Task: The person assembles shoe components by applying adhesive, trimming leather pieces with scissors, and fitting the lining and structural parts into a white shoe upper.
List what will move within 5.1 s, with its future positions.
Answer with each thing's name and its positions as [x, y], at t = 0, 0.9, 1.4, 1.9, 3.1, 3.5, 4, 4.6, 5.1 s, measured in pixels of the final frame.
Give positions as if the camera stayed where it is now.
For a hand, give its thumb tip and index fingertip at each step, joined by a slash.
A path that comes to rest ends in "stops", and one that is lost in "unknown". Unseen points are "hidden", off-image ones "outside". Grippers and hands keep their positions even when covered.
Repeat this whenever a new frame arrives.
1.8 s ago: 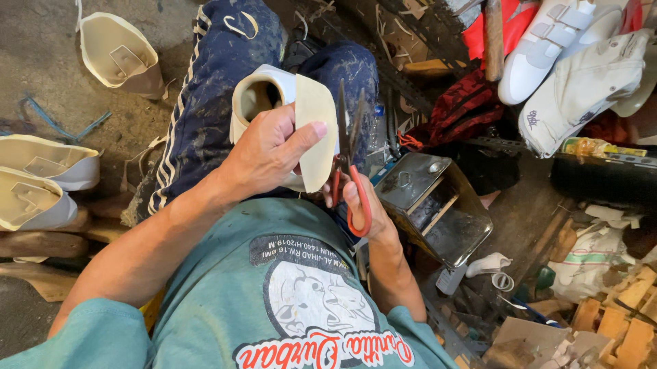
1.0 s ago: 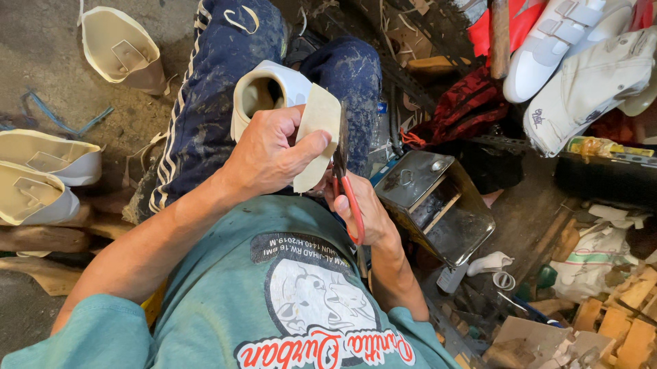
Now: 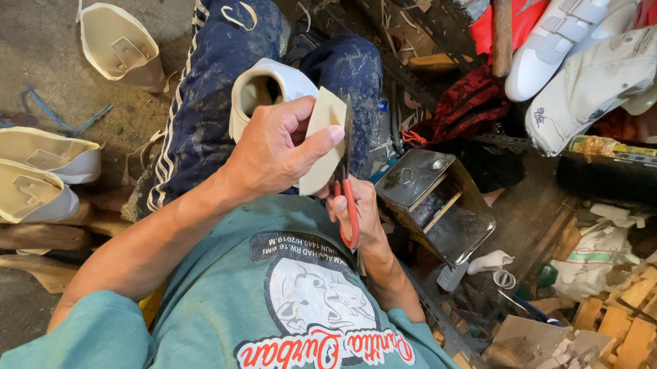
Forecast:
red-handled scissors: [346, 174] [348, 174] [344, 171] [383, 118] outside stops
cream heel stiffener piece: [323, 140] [324, 166] [313, 168] [293, 157] [407, 115] [355, 135] [321, 153] [294, 143] [305, 120]
white shoe upper: [271, 97] [271, 97] [271, 97] [271, 97] [290, 128] [145, 62] [271, 249] [259, 254] [258, 210]
left hand: [336, 140]/[321, 154] [340, 154]/[324, 167] [331, 154]/[315, 168] [313, 146]/[297, 160] [260, 76]/[273, 61] [270, 112]/[278, 115] [272, 189]/[265, 166] [286, 218]/[271, 213] [266, 179]/[253, 175]
right hand: [336, 203]/[323, 207] [342, 199]/[332, 208] [339, 198]/[335, 209] [369, 138]/[371, 144] [415, 123]/[442, 104] [374, 144]/[355, 131] [324, 185]/[317, 187] [276, 197]/[289, 167] [303, 146]/[305, 147]

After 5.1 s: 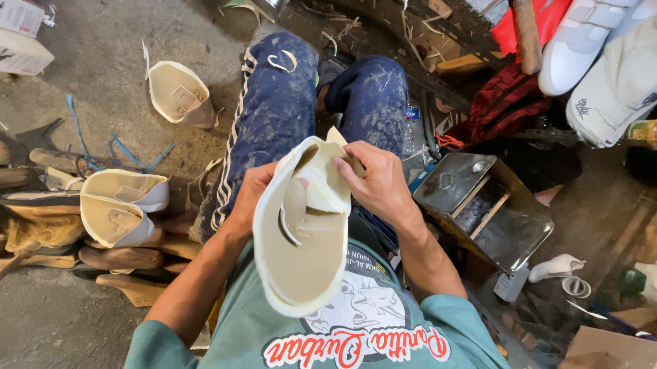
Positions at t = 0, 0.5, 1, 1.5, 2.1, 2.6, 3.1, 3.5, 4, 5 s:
cream heel stiffener piece: [337, 141] [344, 109] [300, 124] [297, 123] [296, 119] [299, 117] [307, 135] [397, 124] [392, 134] [298, 130]
white shoe upper: [302, 225] [282, 152] [280, 152] [281, 151] [275, 142] [276, 137] [281, 153] [275, 161] [276, 154] [279, 152]
left hand: [306, 197]/[295, 195] [280, 143]/[274, 134] [279, 143]/[276, 138] [281, 141]/[278, 136] [277, 142]/[274, 138] [277, 139]/[274, 136] [283, 156]/[280, 152] [274, 153]/[268, 146] [278, 143]/[274, 138] [276, 139]/[274, 134]
right hand: [337, 165]/[339, 166] [352, 113]/[356, 98] [306, 124]/[308, 119] [308, 121]/[310, 118] [302, 120]/[303, 116] [305, 120]/[312, 96] [313, 121]/[314, 108] [414, 101]/[421, 87] [391, 146]/[407, 131] [302, 122]/[307, 119]

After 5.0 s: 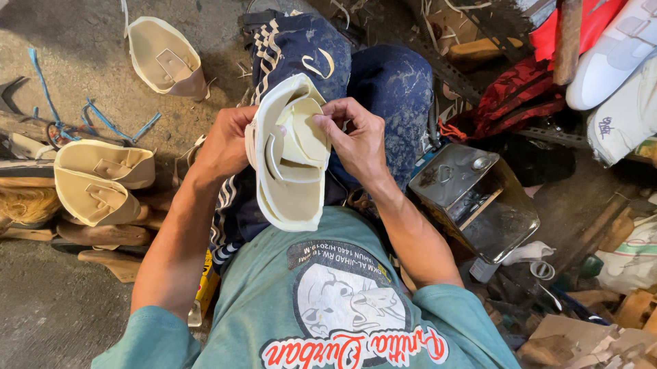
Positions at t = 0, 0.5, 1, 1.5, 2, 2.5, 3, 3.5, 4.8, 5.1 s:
cream heel stiffener piece: [311, 131] [307, 129] [313, 129] [319, 145] [330, 166] [344, 176] [325, 160] [327, 161] [340, 116] [351, 121]
white shoe upper: [289, 156] [290, 146] [261, 130] [209, 118] [223, 149] [315, 235] [310, 222] [261, 181] [252, 124] [265, 105]
left hand: [286, 140]/[283, 134] [290, 138]/[284, 132] [287, 138]/[279, 129] [283, 152]/[273, 147] [289, 184]/[275, 178] [296, 201]/[286, 191] [289, 188]/[280, 173] [223, 150]/[213, 134] [320, 111]/[306, 121] [326, 164]/[337, 119]
right hand: [316, 122]/[322, 120] [319, 126]/[321, 120] [308, 125]/[322, 85] [312, 131]/[316, 119] [321, 144]/[326, 145] [355, 180]/[345, 147] [367, 165]/[363, 144] [318, 143]/[315, 122] [342, 108]/[341, 104] [362, 105]/[356, 96]

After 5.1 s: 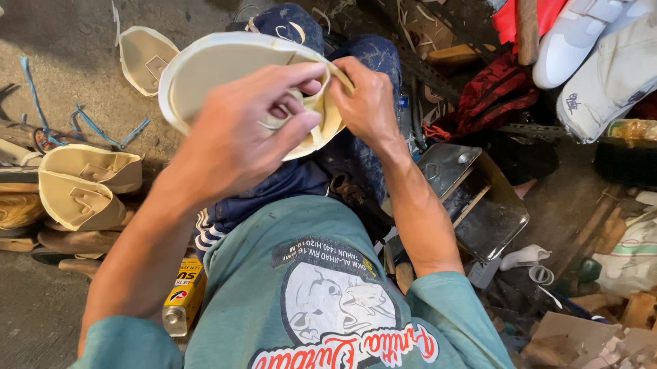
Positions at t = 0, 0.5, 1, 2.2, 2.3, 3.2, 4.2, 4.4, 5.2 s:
cream heel stiffener piece: [331, 97] [319, 151] hidden hidden hidden hidden hidden hidden hidden
white shoe upper: [246, 82] [269, 147] [294, 198] [306, 215] [310, 219] [315, 234] [327, 212] [322, 222] [283, 234]
left hand: [300, 114]/[308, 69] [259, 128]/[247, 100] [263, 141]/[260, 110] [263, 147]/[262, 137] [268, 156]/[265, 147] [278, 156]/[281, 156] [294, 152]/[294, 139] [296, 149]/[300, 145] [320, 169]/[321, 168]
right hand: [339, 80]/[333, 73] [309, 117]/[303, 103] [295, 130]/[307, 130] [300, 141]/[302, 135] [306, 141]/[309, 139] [314, 150]/[323, 132] [322, 153]/[325, 141] [327, 147]/[326, 147] [318, 158]/[323, 132]

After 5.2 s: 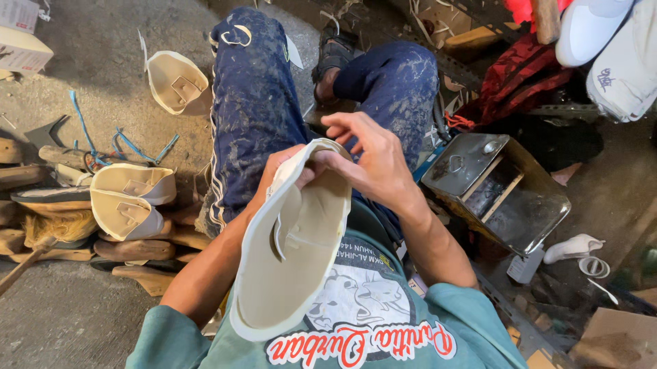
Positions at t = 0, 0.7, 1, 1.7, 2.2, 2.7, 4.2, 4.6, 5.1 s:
white shoe upper: [293, 238] [307, 131] [313, 147] [328, 168] [328, 153] [315, 122] [321, 144] [325, 110] [324, 107]
left hand: [327, 172]/[327, 171] [233, 113]/[261, 94] [271, 106]/[281, 111] [329, 111]/[326, 135] [317, 106]/[316, 117] [275, 122]/[278, 128] [306, 92]/[292, 119] [290, 87]/[289, 113] [294, 84]/[303, 96]
right hand: [320, 161]/[323, 136] [368, 173]/[378, 191] [357, 187]/[373, 203] [339, 138]/[338, 135] [349, 125]/[356, 112] [300, 118]/[300, 139] [321, 191]/[334, 138] [313, 139]/[306, 135] [352, 137]/[343, 136]

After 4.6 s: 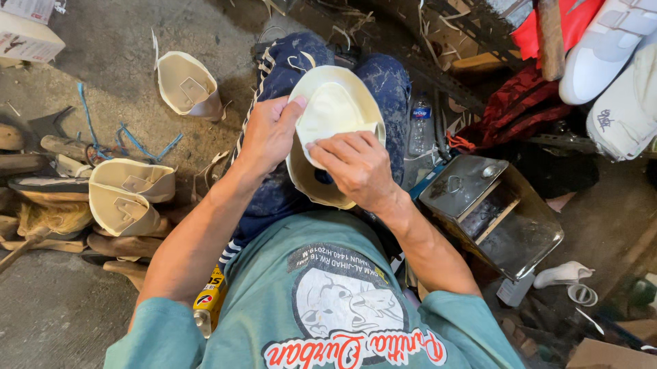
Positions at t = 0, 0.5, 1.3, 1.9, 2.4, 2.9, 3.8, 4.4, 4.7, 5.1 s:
white shoe upper: [334, 135] [332, 131] [339, 113] [341, 147] [331, 217] [330, 210] [329, 196] stops
shiny rectangular metal tin: hidden hidden outside [128, 10] [363, 116] [393, 86] [364, 101] stops
green plastic wrapper: hidden hidden outside [170, 8] [341, 136] [344, 103] [334, 86] [358, 108] [355, 111] [332, 94]
cream half-round toe piece: hidden hidden hidden hidden hidden hidden [381, 133] [416, 133] [414, 131] [471, 117]
left hand: [300, 106]/[297, 131] [304, 102]/[311, 114] outside [108, 72]/[33, 25] [442, 83]/[439, 19] [387, 200]/[421, 133] [349, 102]/[373, 97] [381, 120]/[405, 123] [379, 127]/[400, 103] [350, 119]/[378, 95]
right hand: [319, 161]/[312, 156] [357, 160]/[348, 158] [352, 154]/[348, 139] [324, 178]/[334, 156] [331, 223]/[330, 204] [428, 159]/[413, 171] [421, 141]/[414, 138] [381, 164]/[405, 129] [381, 159]/[400, 123] [497, 142]/[521, 123]

